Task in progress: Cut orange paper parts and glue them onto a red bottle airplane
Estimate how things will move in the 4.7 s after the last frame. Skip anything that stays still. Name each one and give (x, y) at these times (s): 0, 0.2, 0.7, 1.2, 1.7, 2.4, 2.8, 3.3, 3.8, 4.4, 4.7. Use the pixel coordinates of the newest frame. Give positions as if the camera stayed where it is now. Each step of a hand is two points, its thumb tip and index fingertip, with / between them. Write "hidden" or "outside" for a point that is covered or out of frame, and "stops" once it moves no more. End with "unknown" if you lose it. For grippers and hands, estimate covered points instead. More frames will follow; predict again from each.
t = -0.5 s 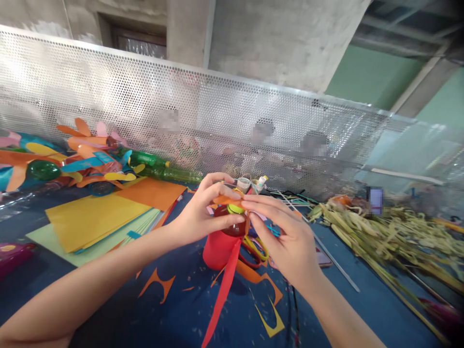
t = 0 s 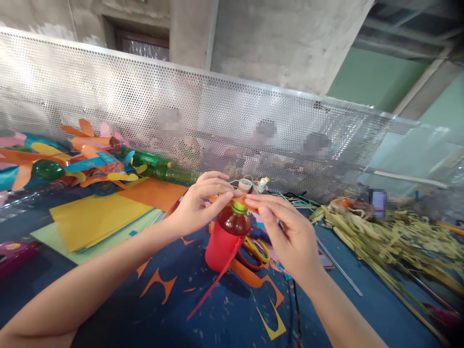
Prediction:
red bottle airplane: (226, 240) (227, 240) (225, 239) (224, 239) (228, 238) (230, 238) (230, 236) (229, 237) (228, 236) (200, 184) (202, 194)
orange paper strip: (239, 198) (242, 199) (242, 197) (238, 193) (242, 193) (245, 195) (245, 195) (244, 194) (255, 184) (244, 210) (226, 241)
left hand: (231, 196)/(245, 195) (235, 201)/(245, 197) (232, 197)/(241, 193) (235, 199)/(236, 190) (240, 200)/(241, 190) (242, 200)/(243, 190) (243, 198)/(243, 192) (242, 199)/(244, 191) (240, 204)/(231, 176) (214, 199)/(219, 193) (206, 223)/(218, 218)
right hand: (260, 209)/(245, 202) (256, 204)/(249, 203) (251, 203)/(249, 203) (246, 204)/(244, 203) (253, 202)/(249, 199) (252, 201)/(249, 192) (251, 201)/(248, 192) (251, 201)/(248, 193) (271, 193)/(265, 190) (246, 209)/(244, 210) (228, 240)/(229, 240)

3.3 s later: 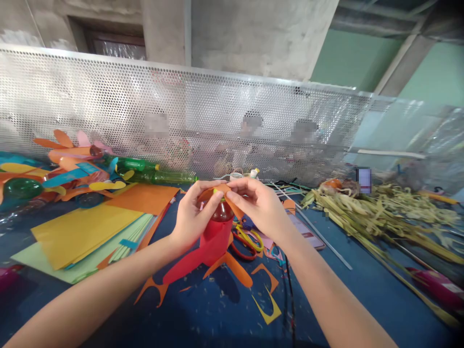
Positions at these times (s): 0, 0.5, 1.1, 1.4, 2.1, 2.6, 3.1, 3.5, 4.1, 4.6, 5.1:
red bottle airplane: (216, 233) (216, 232) (187, 183) (191, 193) (185, 198) stops
orange paper strip: (222, 189) (234, 177) (231, 204) (216, 237) (208, 246) (213, 258) stops
pink pen: hidden hidden hidden hidden hidden hidden (245, 186) (257, 193) (227, 222) (228, 254) (225, 253)
left hand: (220, 194)/(222, 186) (220, 198)/(211, 172) (200, 197)/(204, 190) (196, 222)/(208, 215) (209, 269)/(217, 258) (211, 280)/(218, 260) (211, 281)/(220, 259) (209, 274)/(218, 255) (204, 254)/(209, 238) (209, 257)/(214, 252) (210, 257)/(210, 261)
right hand: (229, 195)/(227, 187) (249, 184)/(245, 182) (233, 203)/(232, 204) (219, 235)/(220, 235) (229, 219)/(233, 227) (240, 198)/(241, 195) (239, 186)/(239, 184) (251, 188)/(252, 190) (228, 216)/(221, 208) (211, 251)/(219, 251) (212, 250)/(218, 250)

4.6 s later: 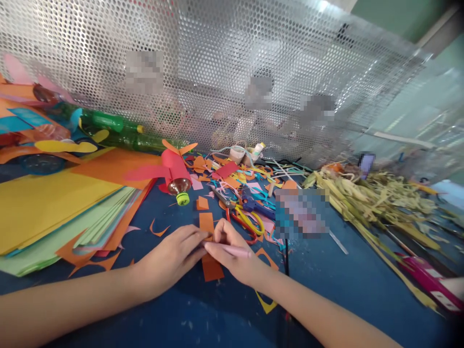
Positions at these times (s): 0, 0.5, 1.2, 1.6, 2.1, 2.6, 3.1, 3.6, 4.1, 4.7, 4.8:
pink pen: (231, 250) (226, 248) (228, 248) (234, 224) (233, 236) (229, 237) (229, 237) (227, 239) (226, 240) (233, 237) (233, 237)
left hand: (205, 250)/(211, 242) (205, 249)/(205, 251) (206, 254)/(207, 258) (194, 234)/(204, 232) (199, 286)/(218, 256) (206, 297)/(218, 258) (205, 299)/(218, 258) (206, 298)/(213, 259) (206, 297)/(215, 259) (206, 298)/(219, 259) (207, 298)/(219, 259)
right hand: (208, 245)/(219, 244) (209, 244)/(217, 243) (211, 246)/(220, 247) (237, 218)/(236, 224) (225, 223)/(229, 236) (214, 229)/(224, 239) (214, 228)/(225, 239) (211, 233)/(220, 241) (211, 234)/(221, 243) (220, 227)/(230, 239) (220, 227)/(231, 238)

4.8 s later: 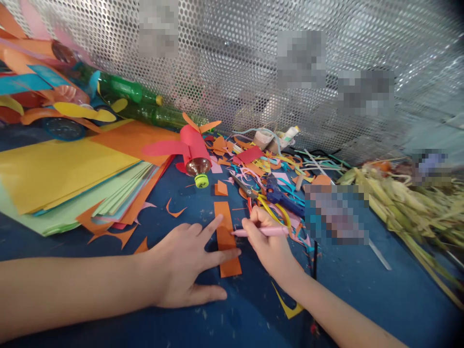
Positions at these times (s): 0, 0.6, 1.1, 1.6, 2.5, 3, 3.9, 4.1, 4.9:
pink pen: (261, 232) (259, 231) (258, 230) (265, 225) (250, 232) (247, 227) (245, 220) (246, 219) (255, 222)
right hand: (245, 218)/(258, 233) (243, 216)/(255, 232) (244, 216)/(249, 229) (253, 213)/(261, 227) (237, 221)/(249, 234) (233, 218)/(241, 225) (231, 213)/(236, 217) (233, 211)/(239, 219) (242, 213)/(251, 225)

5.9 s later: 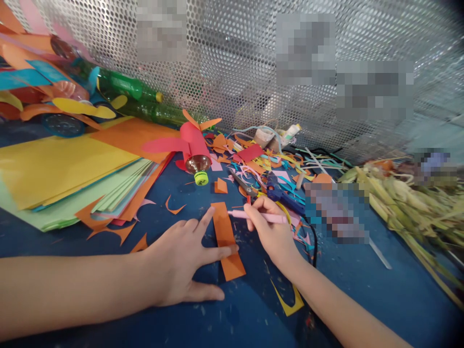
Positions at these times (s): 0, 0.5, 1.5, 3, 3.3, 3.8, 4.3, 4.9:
orange paper strip: (226, 240) (226, 240) (226, 240) (226, 240) (227, 240) (234, 240) (225, 231) (228, 253)
pink pen: (260, 217) (251, 214) (254, 217) (265, 217) (272, 220) (272, 217) (265, 227) (254, 224)
left hand: (226, 295)/(233, 246) (224, 294)/(231, 244) (227, 294)/(236, 247) (217, 278)/(223, 255) (220, 275)/(240, 263) (216, 249)/(231, 248) (211, 210)/(210, 192) (215, 220)/(221, 213)
right hand: (246, 207)/(253, 220) (238, 205)/(244, 212) (242, 207)/(251, 220) (262, 203)/(253, 208) (260, 204)/(249, 212) (255, 206)/(250, 206) (243, 225)/(240, 222) (234, 225)/(238, 223)

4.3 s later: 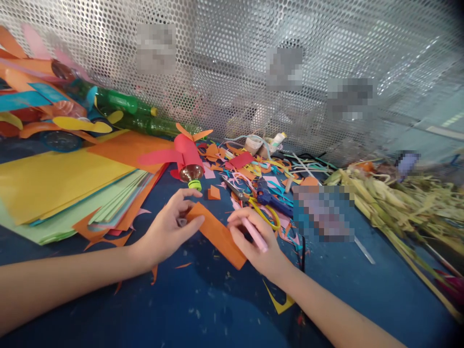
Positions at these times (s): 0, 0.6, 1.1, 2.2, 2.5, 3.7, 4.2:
orange paper strip: (217, 235) (220, 256) (217, 248) stops
pink pen: (252, 229) (243, 227) (244, 223) (241, 230) (239, 230) (235, 224) (242, 225)
left hand: (203, 216)/(202, 199) (207, 225)/(213, 219) (203, 250)/(214, 245) (193, 256)/(217, 250) stops
right hand: (233, 228)/(229, 225) (225, 229)/(228, 226) (241, 216)/(234, 210) (231, 222)/(241, 233) (229, 221)/(239, 233) (223, 217)/(231, 224) (233, 217)/(240, 226)

